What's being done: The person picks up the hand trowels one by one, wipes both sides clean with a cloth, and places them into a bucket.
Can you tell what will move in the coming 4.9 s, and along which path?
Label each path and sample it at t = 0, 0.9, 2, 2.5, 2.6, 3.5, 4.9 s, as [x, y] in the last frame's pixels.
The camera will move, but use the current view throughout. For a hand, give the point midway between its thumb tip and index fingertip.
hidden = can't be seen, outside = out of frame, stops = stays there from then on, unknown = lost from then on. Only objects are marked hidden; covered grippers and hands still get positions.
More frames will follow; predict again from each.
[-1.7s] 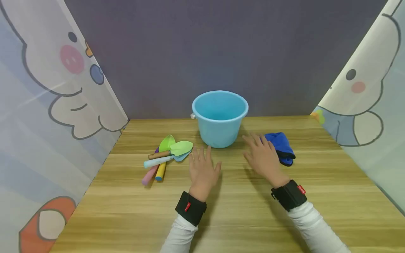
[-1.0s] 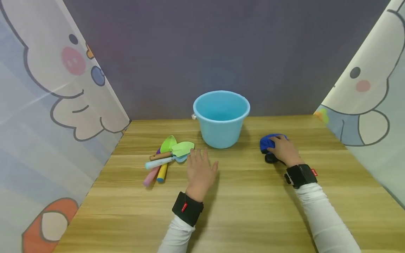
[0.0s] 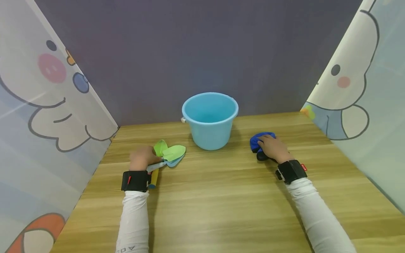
light green trowel with wooden handle: [166, 155] [166, 157] [169, 152] [175, 151] [177, 151] [202, 151] hidden
blue cloth: [261, 143] [263, 144] [256, 151] [265, 134] [267, 127] [223, 132] [215, 143]
left hand: [154, 164] [158, 161] [163, 150] [171, 153] [173, 151] [200, 152] [199, 152]
right hand: [261, 142] [262, 140] [254, 150] [266, 126] [269, 120] [217, 141] [209, 151]

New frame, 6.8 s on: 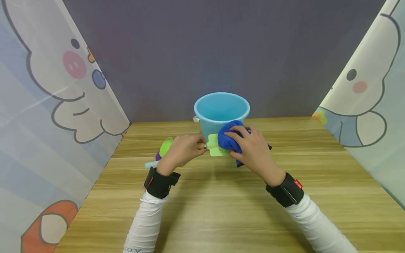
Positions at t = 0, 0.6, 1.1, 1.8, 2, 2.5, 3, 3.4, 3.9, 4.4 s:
light green trowel with wooden handle: [210, 145] [209, 144] [210, 144] [210, 142] [209, 142] [209, 136] [212, 140] hidden hidden hidden
blue cloth: [234, 138] [237, 135] [239, 133] [243, 131] [245, 128] [245, 125] [235, 131] [225, 140] stops
right hand: [228, 143] [232, 141] [233, 140] [238, 137] [240, 134] [239, 132] [229, 143] [218, 153] stops

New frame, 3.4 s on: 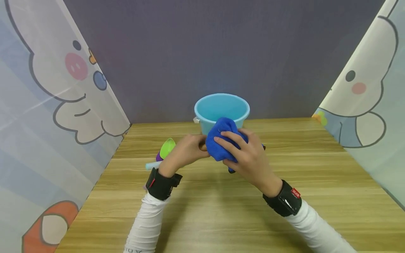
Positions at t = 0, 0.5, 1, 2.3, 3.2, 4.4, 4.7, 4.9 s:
blue cloth: [225, 140] [224, 141] [225, 141] [233, 137] [245, 132] [240, 131] [230, 137] [227, 139]
right hand: [218, 153] [216, 152] [217, 151] [226, 143] [240, 134] [235, 137] [225, 145] [221, 149]

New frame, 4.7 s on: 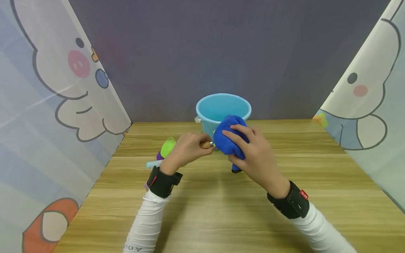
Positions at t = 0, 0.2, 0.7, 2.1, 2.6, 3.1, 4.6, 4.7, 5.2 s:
blue cloth: [232, 136] [228, 138] [227, 140] [233, 135] [236, 134] [240, 133] [248, 129] [248, 129] [252, 127]
right hand: [226, 145] [223, 149] [220, 150] [227, 143] [230, 141] [234, 138] [243, 132] [243, 131] [248, 129]

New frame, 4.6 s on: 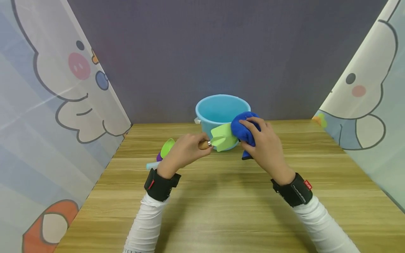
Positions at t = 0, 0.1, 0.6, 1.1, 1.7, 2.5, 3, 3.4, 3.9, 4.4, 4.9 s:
blue cloth: [247, 129] [247, 129] [251, 127] [256, 123] [255, 123] [227, 141] [224, 144] stops
right hand: [242, 132] [242, 132] [247, 129] [252, 125] [251, 127] [221, 152] stops

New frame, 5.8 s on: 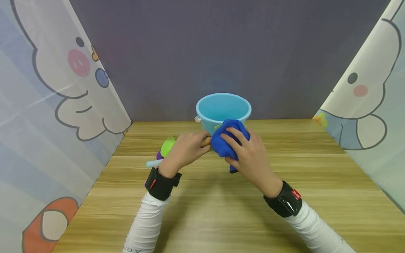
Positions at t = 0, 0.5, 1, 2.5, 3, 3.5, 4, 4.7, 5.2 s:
blue cloth: [230, 140] [233, 138] [237, 135] [247, 130] [251, 127] [252, 126] [236, 136] [227, 143] [228, 142]
right hand: [223, 149] [226, 146] [230, 144] [240, 135] [245, 131] [245, 130] [228, 146] [219, 153] [221, 151]

